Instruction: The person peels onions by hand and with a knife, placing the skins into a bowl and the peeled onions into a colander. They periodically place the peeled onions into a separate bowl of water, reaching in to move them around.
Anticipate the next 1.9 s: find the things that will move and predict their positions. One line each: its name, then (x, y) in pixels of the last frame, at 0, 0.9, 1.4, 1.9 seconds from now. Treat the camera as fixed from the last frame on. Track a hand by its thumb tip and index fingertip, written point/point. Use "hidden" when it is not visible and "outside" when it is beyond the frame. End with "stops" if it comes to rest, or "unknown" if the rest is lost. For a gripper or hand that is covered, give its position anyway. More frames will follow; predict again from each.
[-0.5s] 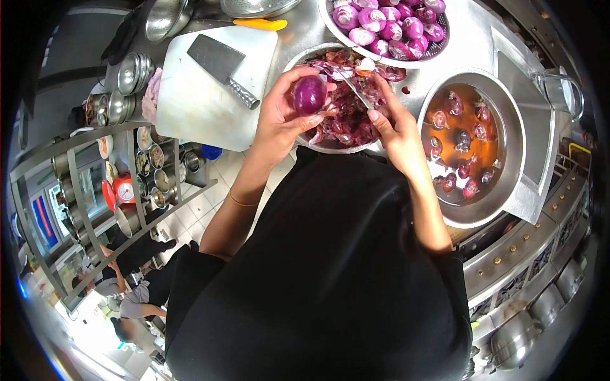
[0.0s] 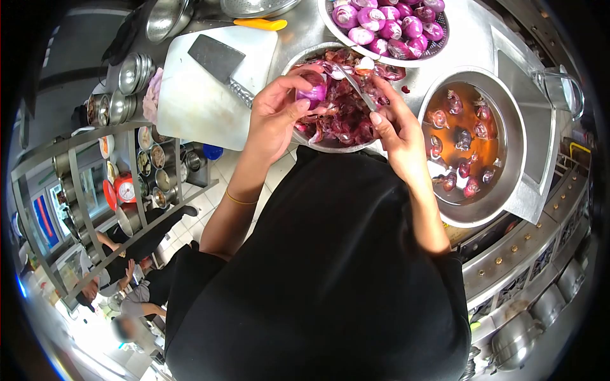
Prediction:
small paring knife: (363, 95) (342, 110) (330, 108) (331, 108)
left hand: (310, 99)/(312, 78) (330, 114)/(316, 63) (331, 111)/(316, 63) (335, 116)/(322, 69)
right hand: (372, 116)/(378, 79) (365, 120)/(361, 81) (354, 125)/(341, 95) (356, 128)/(342, 97)

